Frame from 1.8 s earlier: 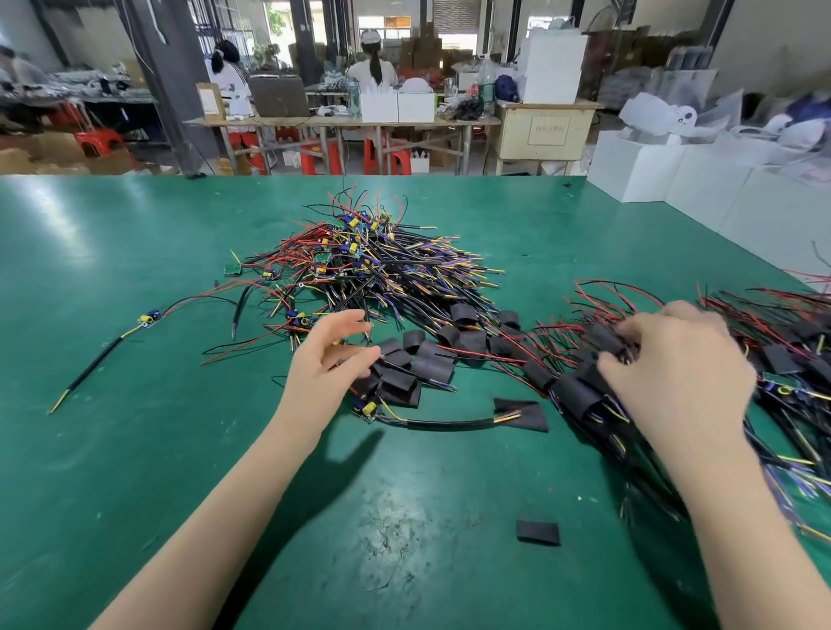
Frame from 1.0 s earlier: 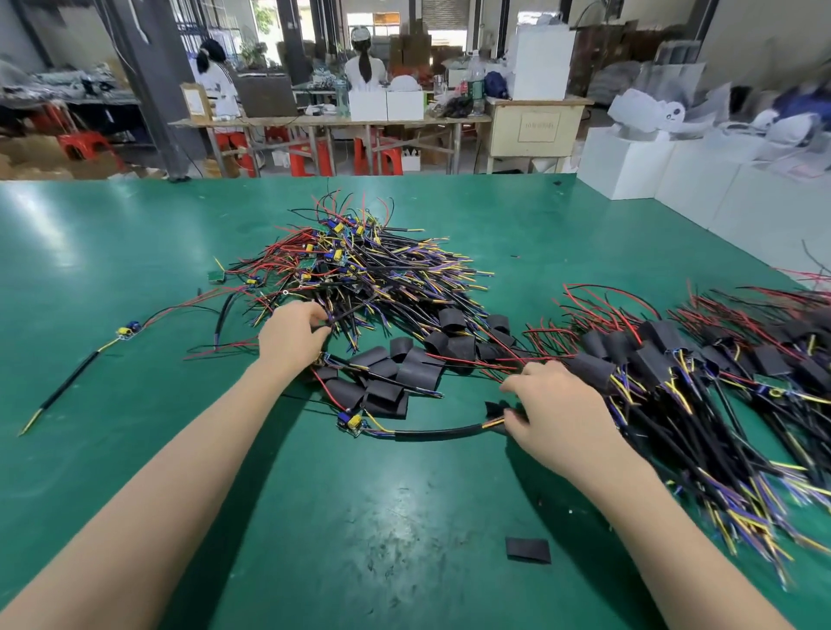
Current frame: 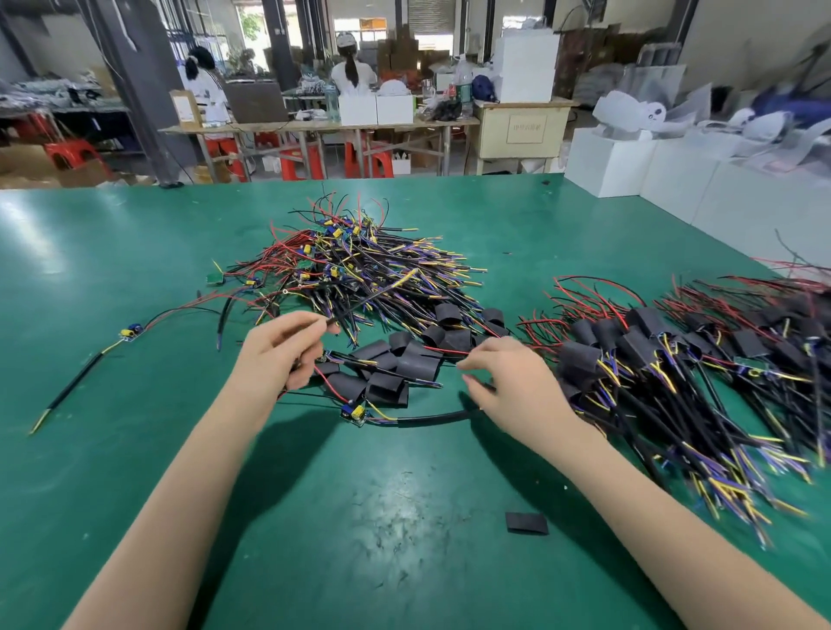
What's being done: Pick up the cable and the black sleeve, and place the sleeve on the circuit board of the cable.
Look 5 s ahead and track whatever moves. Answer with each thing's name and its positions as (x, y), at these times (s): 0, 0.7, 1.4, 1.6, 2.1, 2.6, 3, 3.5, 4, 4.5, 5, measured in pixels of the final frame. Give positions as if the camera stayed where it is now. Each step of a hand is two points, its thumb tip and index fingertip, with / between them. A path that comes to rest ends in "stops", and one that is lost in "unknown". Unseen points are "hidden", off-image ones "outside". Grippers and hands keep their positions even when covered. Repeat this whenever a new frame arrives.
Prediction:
cable with circuit board: (318, 326) (319, 343) (347, 352) (349, 356) (400, 381) (405, 381) (405, 375) (415, 383) (417, 365) (597, 340) hidden
black sleeve: (419, 364) (414, 368) (468, 341) (470, 342) (437, 381) (458, 353) (438, 377) (427, 383) (423, 365) (590, 339) hidden
left hand: (320, 324)/(335, 331) (319, 341)/(335, 351) (343, 352)/(352, 359) (343, 354)/(353, 362) (393, 392)/(404, 381) (392, 395)/(399, 385) (388, 384)/(389, 370) (395, 387)/(394, 371) (381, 355)/(383, 352) (340, 336)/(352, 332) (328, 307)/(340, 272)
right hand: (467, 374)/(459, 365) (413, 376)/(417, 354) (470, 355)/(465, 336) (468, 356)/(464, 332) (444, 394)/(435, 369) (461, 363)/(453, 337) (438, 391)/(432, 360) (427, 396)/(421, 368) (433, 367)/(421, 345) (594, 352)/(597, 336) (466, 373)/(473, 360)

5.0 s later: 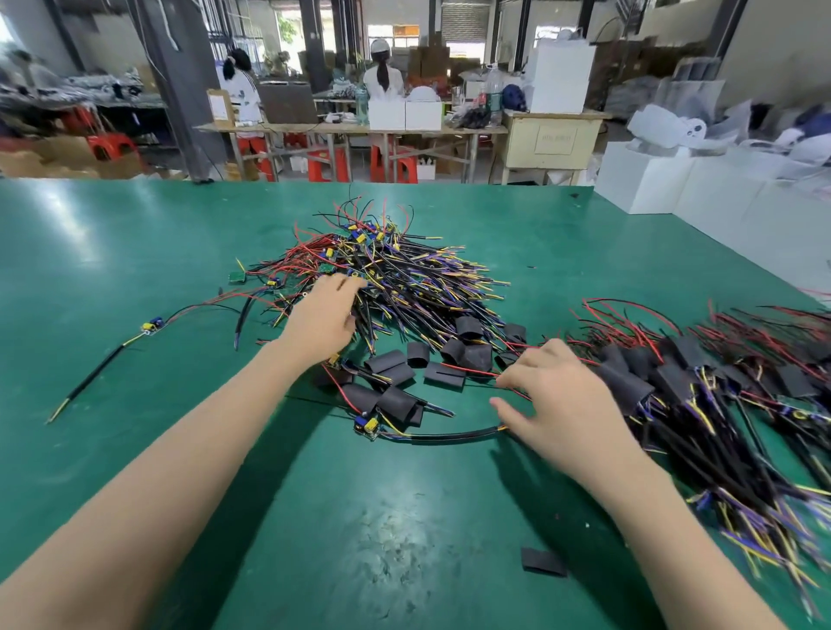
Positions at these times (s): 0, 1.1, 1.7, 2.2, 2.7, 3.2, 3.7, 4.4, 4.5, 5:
cable with circuit board: hidden (342, 315) (364, 388) (347, 376) (334, 371) (328, 370) (305, 344) (345, 366) (356, 375) (404, 407)
black sleeve: (445, 377) (445, 377) (445, 377) (436, 372) (438, 378) (435, 385) (429, 299) (464, 348) (462, 359) (470, 383)
left hand: (347, 313)/(361, 279) (346, 321)/(351, 323) (371, 391)/(374, 396) (354, 380)/(358, 381) (341, 375)/(345, 376) (334, 372)/(341, 372) (313, 349)/(319, 352) (351, 370)/(360, 372) (362, 379)/(369, 380) (429, 413)/(425, 365)
right hand: (486, 394)/(494, 379) (470, 405)/(457, 380) (450, 391)/(448, 375) (432, 383)/(442, 364) (440, 388)/(457, 368) (436, 397)/(448, 374) (420, 321)/(431, 298) (456, 364)/(454, 331) (458, 377)/(455, 343) (463, 400)/(466, 368)

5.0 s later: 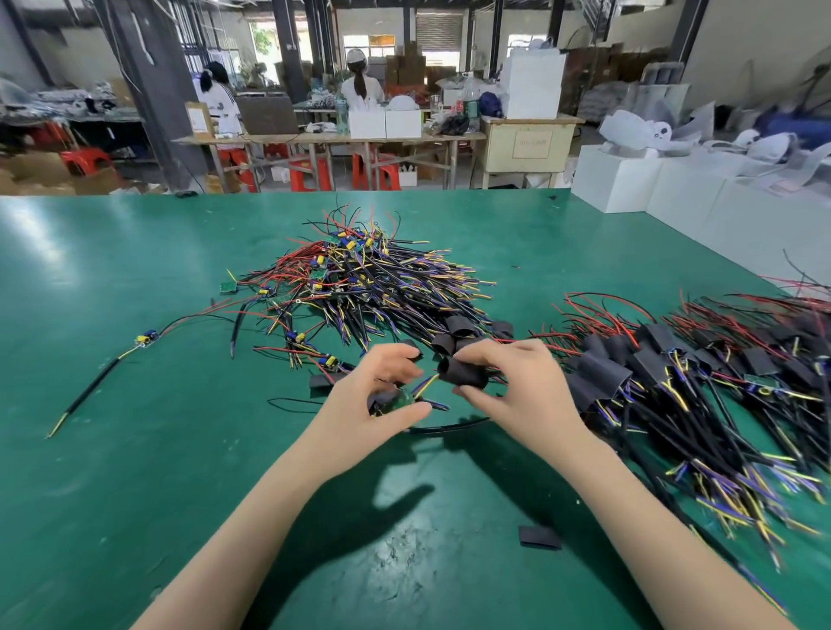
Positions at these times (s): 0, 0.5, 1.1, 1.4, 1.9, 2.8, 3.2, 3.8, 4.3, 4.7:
cable with circuit board: (403, 401) (412, 393) (408, 394) (406, 387) (408, 394) (598, 372) hidden hidden hidden hidden
black sleeve: (464, 373) (452, 389) (443, 393) (439, 394) (421, 394) (593, 371) hidden hidden hidden hidden
black sleeve: (396, 402) (396, 402) (396, 402) (396, 402) (396, 402) (396, 402) (396, 402) (396, 402) (411, 406) (417, 408)
left hand: (426, 406)/(421, 361) (410, 409)/(407, 389) (402, 405)/(410, 387) (402, 398)/(408, 371) (387, 394)/(388, 372) (340, 356)/(346, 350) (345, 370)/(354, 354) (325, 382)/(335, 360) (326, 368)/(337, 347) (330, 371)/(324, 360)
right hand: (457, 392)/(458, 362) (447, 403)/(443, 373) (433, 411)/(429, 374) (428, 409)/(427, 372) (419, 411)/(414, 376) (574, 385)/(589, 360) (483, 384)/(483, 366) (419, 415)/(419, 414) (417, 417)/(425, 402) (420, 422)/(411, 401)

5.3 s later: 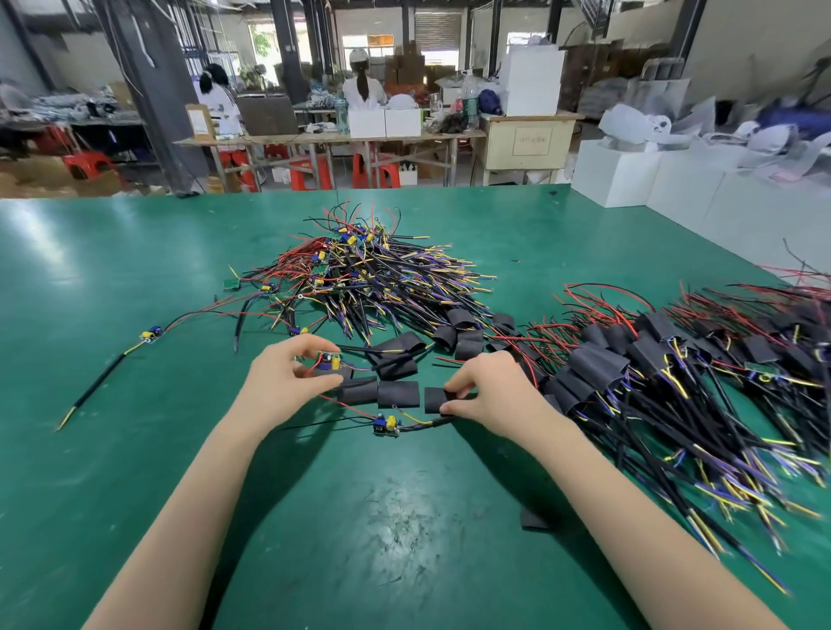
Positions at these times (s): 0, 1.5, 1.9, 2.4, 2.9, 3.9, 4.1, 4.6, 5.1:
cable with circuit board: (330, 362) (324, 322) (331, 329) (390, 365) (394, 368) (414, 369) (424, 371) (611, 334) hidden
black sleeve: (439, 400) (479, 349) (479, 348) (438, 372) (424, 372) (419, 372) (429, 375) (607, 335) hidden
left hand: (338, 377)/(339, 356) (318, 332)/(326, 321) (331, 337)/(333, 325) (391, 379)/(395, 362) (396, 387)/(406, 349) (397, 364)/(432, 349) (403, 377)/(435, 360) (361, 352)/(377, 344) (371, 400)/(368, 375)
right hand: (442, 400)/(465, 399) (493, 360)/(487, 345) (486, 357)/(480, 342) (441, 383)/(438, 361) (430, 382)/(427, 356) (421, 376)/(414, 345) (425, 379)/(417, 353) (591, 335)/(593, 319) (418, 410)/(417, 385)

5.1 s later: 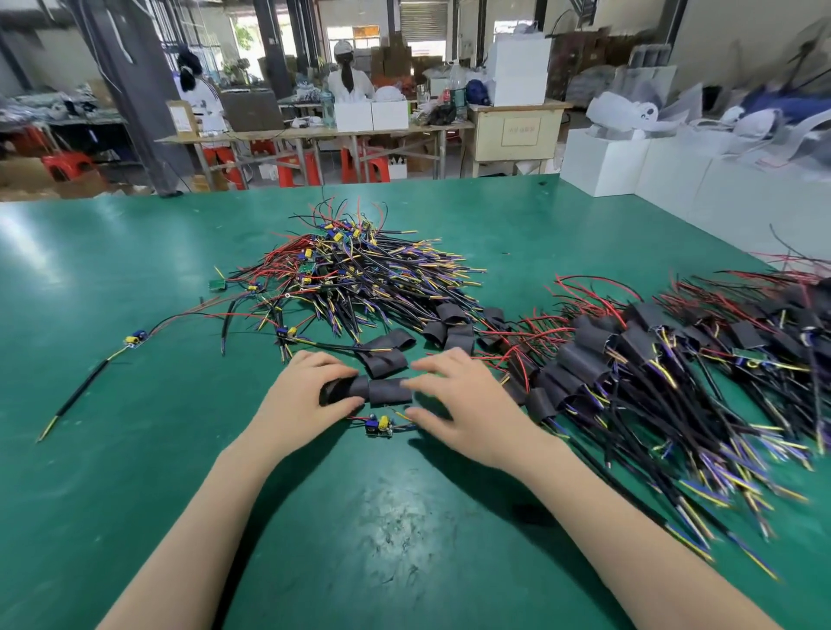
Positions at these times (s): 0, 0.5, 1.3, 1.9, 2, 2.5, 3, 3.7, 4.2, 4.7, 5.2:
cable with circuit board: (382, 425) (382, 425) (361, 410) (311, 349) (315, 352) (334, 370) (368, 388) (386, 381) (386, 383) (395, 384) (416, 348)
black sleeve: (390, 392) (390, 392) (393, 389) (477, 336) (477, 335) (447, 364) (435, 375) (416, 390) (412, 388) (402, 384) (414, 348)
left hand: (360, 399)/(357, 374) (371, 385)/(374, 364) (386, 418)/(382, 416) (325, 347)/(324, 352) (330, 351)/(329, 356) (351, 367)/(349, 372) (368, 404)/(373, 385) (377, 386)/(380, 376) (373, 392)/(378, 373) (371, 384)/(372, 379) (333, 342)/(341, 333)
right hand: (407, 408)/(406, 382) (431, 394)/(427, 386) (391, 399)/(403, 383) (478, 346)/(476, 331) (480, 342)/(476, 331) (452, 376)/(451, 354) (440, 384)/(439, 367) (414, 404)/(413, 386) (410, 404)/(409, 384) (407, 394)/(408, 365) (435, 352)/(422, 328)

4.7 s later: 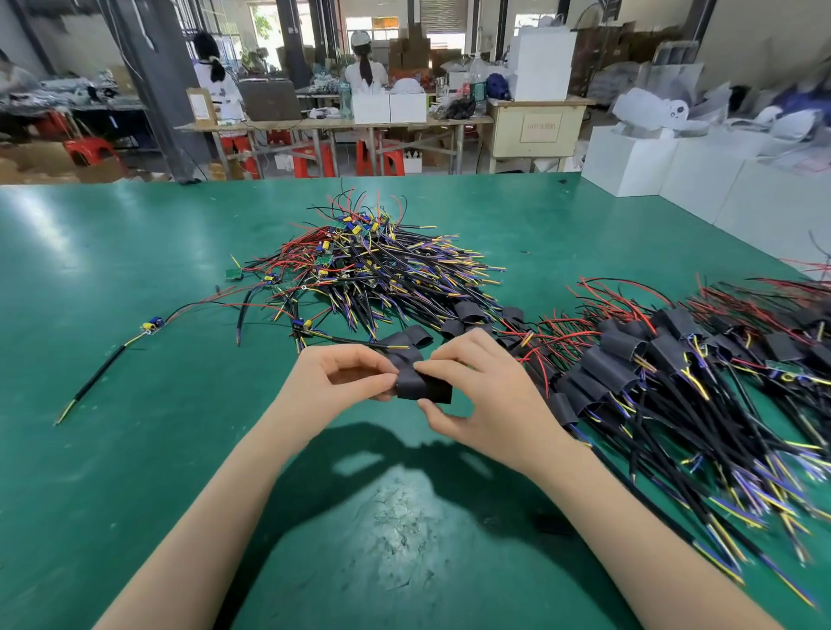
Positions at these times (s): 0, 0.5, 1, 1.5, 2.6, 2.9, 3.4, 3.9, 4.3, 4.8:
cable with circuit board: (415, 383) (441, 348) (652, 325) hidden hidden hidden hidden hidden hidden hidden
black sleeve: (423, 384) (439, 348) (648, 323) (643, 328) stops
bunch of cables: (370, 260) (370, 260) (370, 260) (370, 260) (376, 257) (371, 286) (369, 300) stops
left hand: (389, 382)/(392, 377) (352, 337)/(360, 328) (350, 355)/(358, 341) (372, 306)/(369, 277) (363, 280)/(376, 248) (356, 314)/(364, 278) (337, 349)/(338, 345) (333, 345)/(332, 342) (339, 334)/(341, 331) (340, 342)/(345, 340)
right hand: (427, 395)/(429, 364) (460, 352)/(447, 327) (635, 323)/(654, 305) (465, 375)/(468, 330) (471, 364)/(480, 363) (481, 359)/(485, 349) (467, 377)/(461, 354) (484, 368)/(479, 344) (490, 369)/(484, 348) (485, 360)/(483, 334)

